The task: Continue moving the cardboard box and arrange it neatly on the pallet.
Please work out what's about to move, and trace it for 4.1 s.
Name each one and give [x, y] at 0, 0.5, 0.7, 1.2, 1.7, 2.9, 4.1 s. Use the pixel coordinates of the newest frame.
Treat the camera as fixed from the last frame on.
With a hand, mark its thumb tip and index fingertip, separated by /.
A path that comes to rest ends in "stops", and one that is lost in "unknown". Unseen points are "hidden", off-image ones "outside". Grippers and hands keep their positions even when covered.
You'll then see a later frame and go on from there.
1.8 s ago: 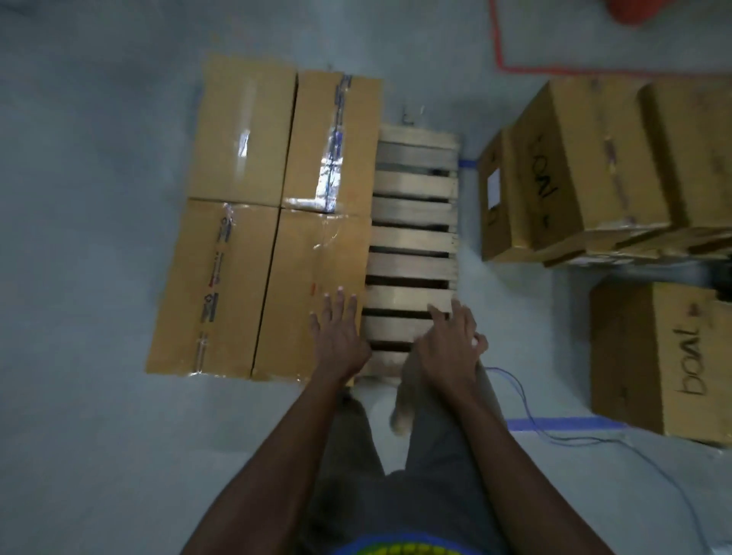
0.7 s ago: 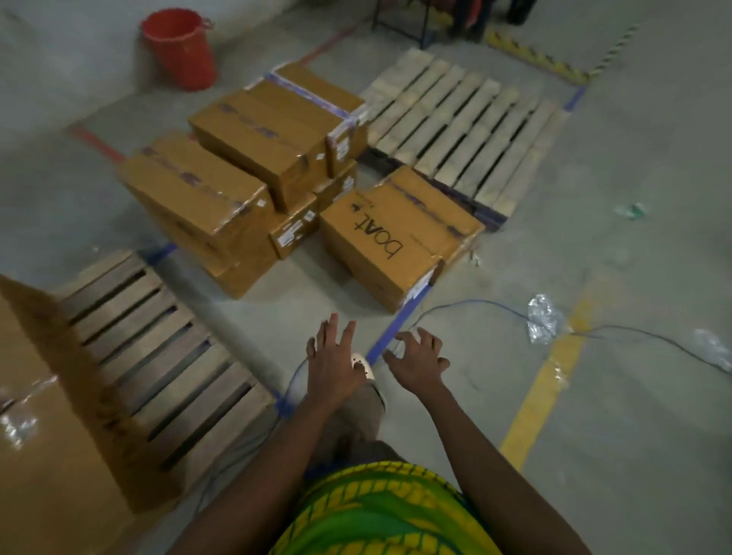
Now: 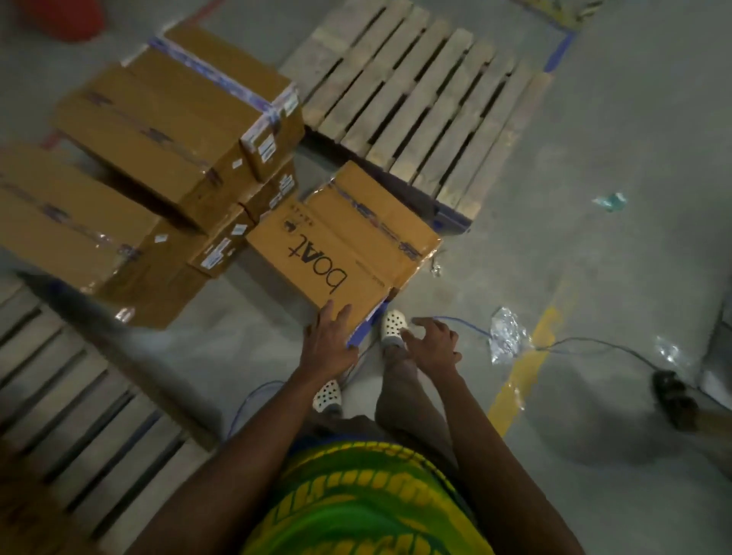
cardboard box with large white shipping label: [317, 263] [317, 263] [314, 268] [287, 282] [305, 276] [278, 322] [227, 410]
left hand: [356, 345]/[347, 303] [345, 286]/[332, 268] [341, 289]/[327, 280] [311, 307]/[298, 312] [322, 321]/[313, 336] [266, 361]/[248, 377] [42, 481]/[56, 473]
right hand: [403, 327]/[413, 321] [366, 274]/[371, 265] [357, 275]/[370, 263] [322, 318]/[337, 292] [333, 282]/[352, 285] [322, 299]/[326, 302] [226, 327]/[268, 321]

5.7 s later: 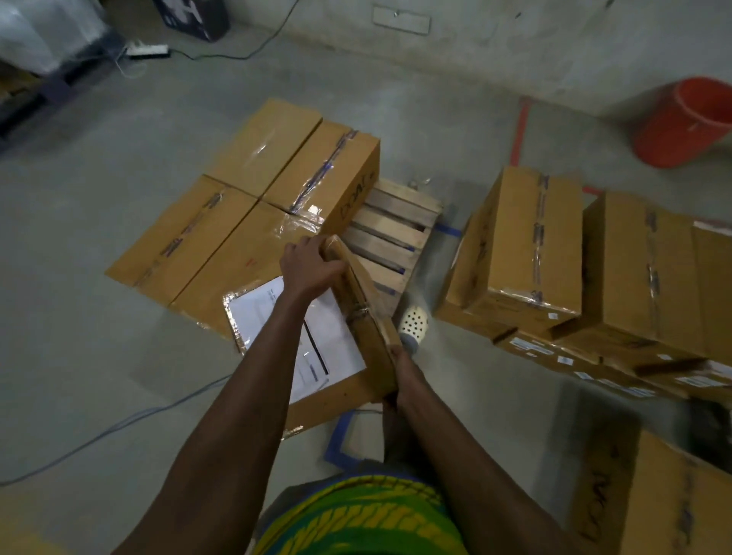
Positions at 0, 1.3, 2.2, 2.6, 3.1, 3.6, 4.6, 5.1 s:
cardboard box with large white shipping label: [317, 338] [394, 201] [387, 195] stops
left hand: [343, 262]/[328, 241] [356, 235]/[342, 235] [353, 222]/[339, 225] [352, 233]/[339, 228] [344, 224]/[332, 218] [339, 223]/[329, 218] [355, 235]/[335, 226] [350, 235]/[334, 227]
right hand: [389, 341]/[390, 360] [390, 237]/[403, 242] [389, 231]/[401, 233] [387, 233]/[403, 234] [376, 234]/[394, 215] [372, 230]/[393, 221] [376, 242]/[391, 222] [373, 243]/[379, 222]

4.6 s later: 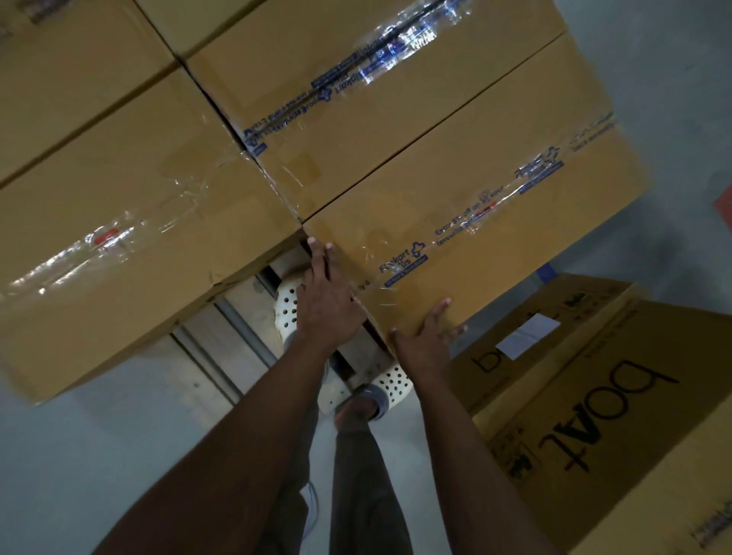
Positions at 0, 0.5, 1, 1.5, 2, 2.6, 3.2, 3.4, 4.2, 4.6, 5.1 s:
cardboard box with large white shipping label: [475, 204] [466, 198] [453, 268] stops
taped cardboard box with small barcode sticker: [618, 435] [618, 435] [618, 435] [618, 435] [618, 435] [618, 435] [588, 458] [600, 454] outside outside outside
left hand: [356, 296]/[326, 244] [345, 296]/[324, 244] [324, 376]/[305, 334] outside outside outside outside outside unknown
right hand: [392, 326]/[450, 295] [386, 330]/[426, 285] [360, 424]/[380, 362] outside outside outside outside outside unknown

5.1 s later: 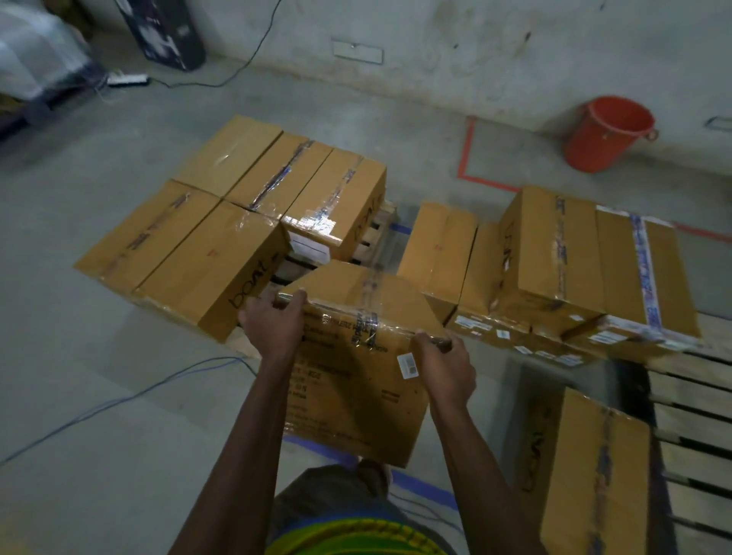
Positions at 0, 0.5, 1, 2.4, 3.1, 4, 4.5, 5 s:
taped cardboard box with small barcode sticker: [357, 360] [303, 452] [199, 435] [246, 307] [255, 337] [281, 287] [275, 282] [276, 283]
left hand: [300, 290]/[283, 293] [230, 355]/[223, 365] [134, 341]/[129, 360] [184, 324]/[185, 328] [221, 312]/[222, 315] [242, 283]/[242, 282] [213, 318]/[210, 328] [216, 336]/[213, 329]
right hand: [422, 329]/[444, 330] [371, 398]/[393, 402] [257, 376]/[282, 388] [240, 349]/[265, 359] [274, 325]/[292, 344] [274, 295]/[304, 307] [255, 317]/[287, 328] [255, 321]/[287, 329]

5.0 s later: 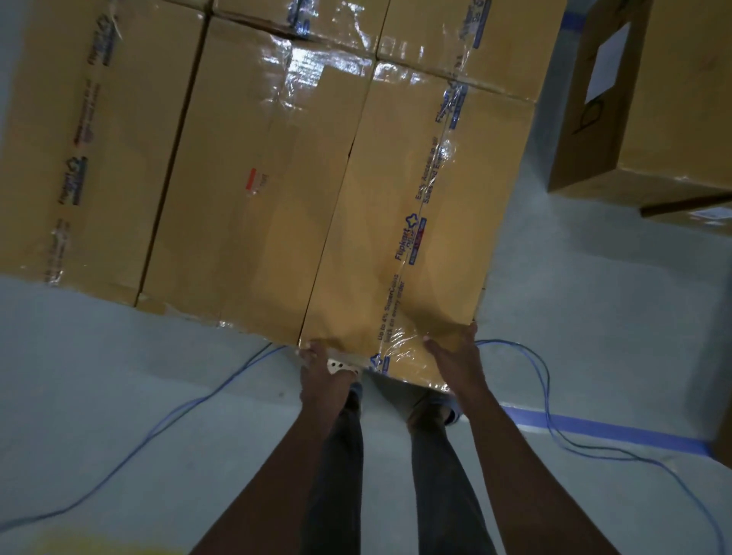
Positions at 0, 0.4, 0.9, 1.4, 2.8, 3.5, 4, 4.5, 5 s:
left hand: [350, 374]/[325, 345] [311, 368]/[292, 359] [308, 348]/[307, 340] [410, 424]/[412, 423] outside outside outside outside unknown
right hand: [418, 334]/[463, 320] [421, 343]/[467, 324] [422, 347]/[467, 322] [532, 458]/[595, 433] outside outside outside outside unknown

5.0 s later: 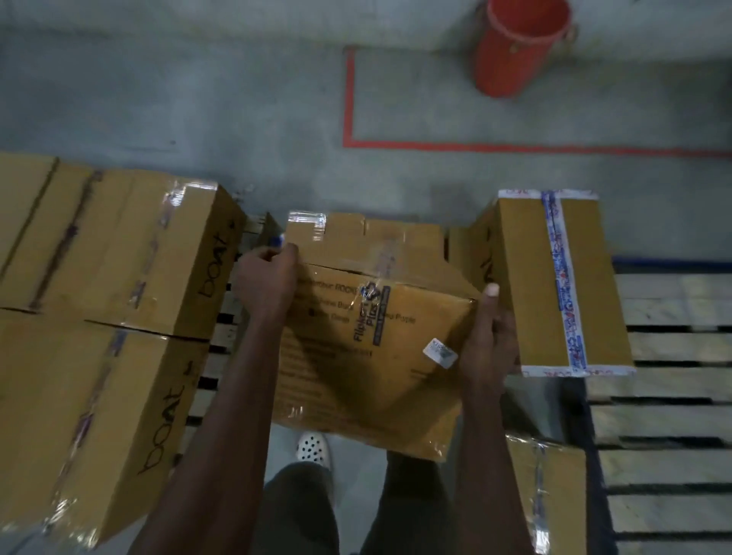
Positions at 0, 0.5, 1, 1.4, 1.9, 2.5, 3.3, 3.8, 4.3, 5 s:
taped cardboard box with small QR sticker: [375, 343] [210, 526] outside outside outside outside outside outside outside outside
left hand: [289, 249]/[289, 255] outside outside unknown
right hand: [490, 290]/[467, 304] outside/[224, 532] outside outside outside outside outside outside outside outside

